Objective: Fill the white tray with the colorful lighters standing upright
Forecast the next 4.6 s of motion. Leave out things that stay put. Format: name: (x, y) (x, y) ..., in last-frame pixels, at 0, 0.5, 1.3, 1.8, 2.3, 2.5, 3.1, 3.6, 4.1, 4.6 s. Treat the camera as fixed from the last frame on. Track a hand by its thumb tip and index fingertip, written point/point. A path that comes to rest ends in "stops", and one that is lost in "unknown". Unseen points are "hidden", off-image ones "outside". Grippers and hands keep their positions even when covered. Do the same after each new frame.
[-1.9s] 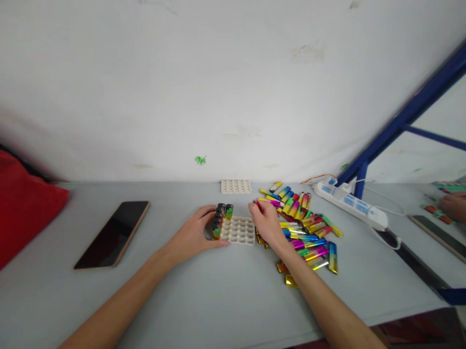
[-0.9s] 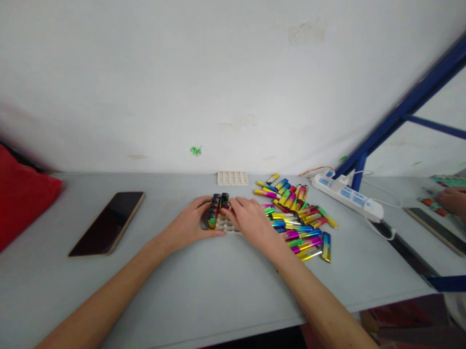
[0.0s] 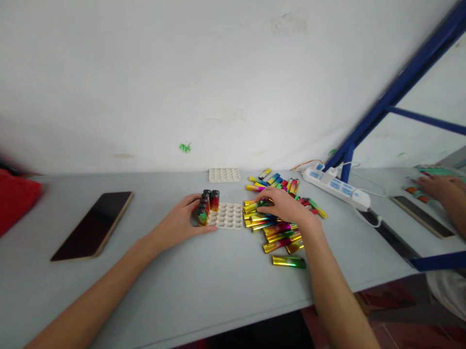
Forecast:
green and gold lighter: (256, 204) (249, 192) (245, 200) (224, 207) (217, 209) (215, 211) (213, 205) stops
blue and gold lighter: (269, 176) (269, 176) (269, 176) (269, 176) (269, 176) (269, 176) (262, 174) (256, 172) (229, 182) (237, 190)
right hand: (257, 209)/(255, 205) (244, 183)/(251, 193) (230, 194)/(243, 208) (215, 202)/(223, 213) (213, 212)/(217, 212) (214, 210)/(220, 212) (255, 175)/(251, 176) (255, 173)/(252, 173) (235, 179)/(244, 182) (226, 193)/(233, 187)

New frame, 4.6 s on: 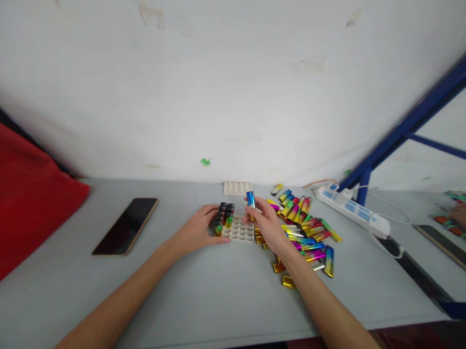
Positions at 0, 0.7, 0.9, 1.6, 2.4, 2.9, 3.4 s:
blue and gold lighter: (251, 205) (256, 219) (254, 217) (237, 223) (228, 220) stops
right hand: (242, 207)/(248, 201) (251, 201)/(255, 225) (249, 200)/(252, 224) (228, 223)/(231, 224) (272, 216)/(275, 227) (314, 293)/(308, 282) (318, 269)/(310, 258)

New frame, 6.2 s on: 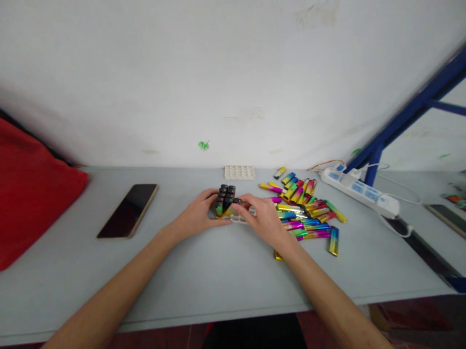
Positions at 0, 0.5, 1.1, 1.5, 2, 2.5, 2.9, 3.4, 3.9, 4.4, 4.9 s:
silver and gold lighter: (237, 207) (227, 209) stops
magenta and gold lighter: (272, 201) (272, 201) (272, 201) (272, 201) (272, 201) (269, 199) (274, 194) (255, 191) (258, 194) (254, 195) (242, 200)
left hand: (230, 222)/(228, 200) (229, 220)/(228, 201) (230, 221)/(227, 201) (227, 213)/(223, 203) (226, 218)/(222, 203) (222, 224)/(220, 207) (227, 225)/(225, 201) stops
right hand: (230, 207)/(232, 207) (222, 218)/(235, 221) (272, 178)/(271, 198) (277, 176)/(273, 195) (280, 173)/(274, 190) (267, 199)/(265, 198) (268, 189)/(266, 189) (257, 180)/(253, 190) (245, 184)/(256, 206) (243, 190)/(248, 203) (238, 201)/(242, 205)

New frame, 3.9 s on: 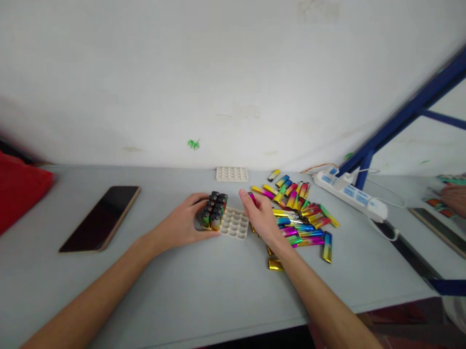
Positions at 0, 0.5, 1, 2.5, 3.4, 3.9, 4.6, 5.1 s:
magenta and gold lighter: (264, 193) (264, 193) (264, 193) (261, 194) (258, 200) (255, 206) (243, 203) (234, 210)
magenta and gold lighter: (252, 200) (248, 201) (234, 206) (234, 202) stops
right hand: (237, 189)/(249, 211) (236, 194)/(241, 208) (230, 205)/(234, 210) (261, 196)/(256, 192) unknown

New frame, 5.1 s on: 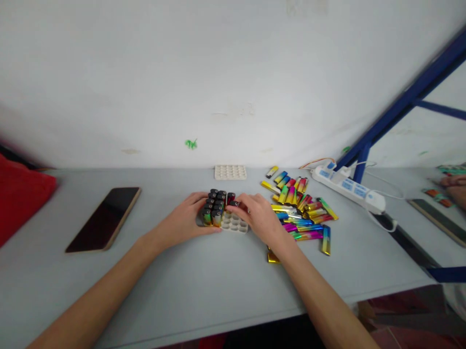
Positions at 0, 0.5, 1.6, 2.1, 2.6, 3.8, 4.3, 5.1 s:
silver and gold lighter: (271, 187) (270, 187) (259, 195) (258, 200) (251, 199) (234, 210) (232, 209) (228, 209)
right hand: (225, 206)/(233, 209) (262, 187)/(259, 188) (250, 180)/(253, 195) (254, 177)/(258, 207) (248, 182)/(242, 209) (221, 215)/(227, 210) (222, 211)/(229, 213) (282, 173)/(281, 171)

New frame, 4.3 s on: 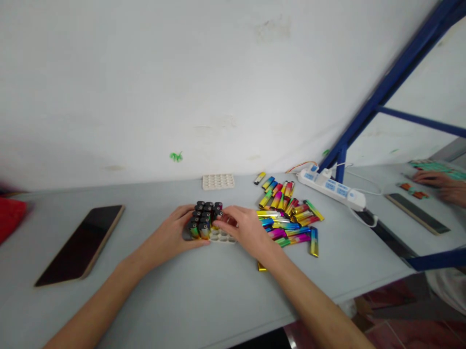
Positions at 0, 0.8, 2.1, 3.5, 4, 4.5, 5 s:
blue and gold lighter: (268, 183) (271, 183) hidden (228, 213) (223, 224) (219, 224) (218, 223)
right hand: (211, 223)/(218, 224) (269, 179)/(269, 178) unknown

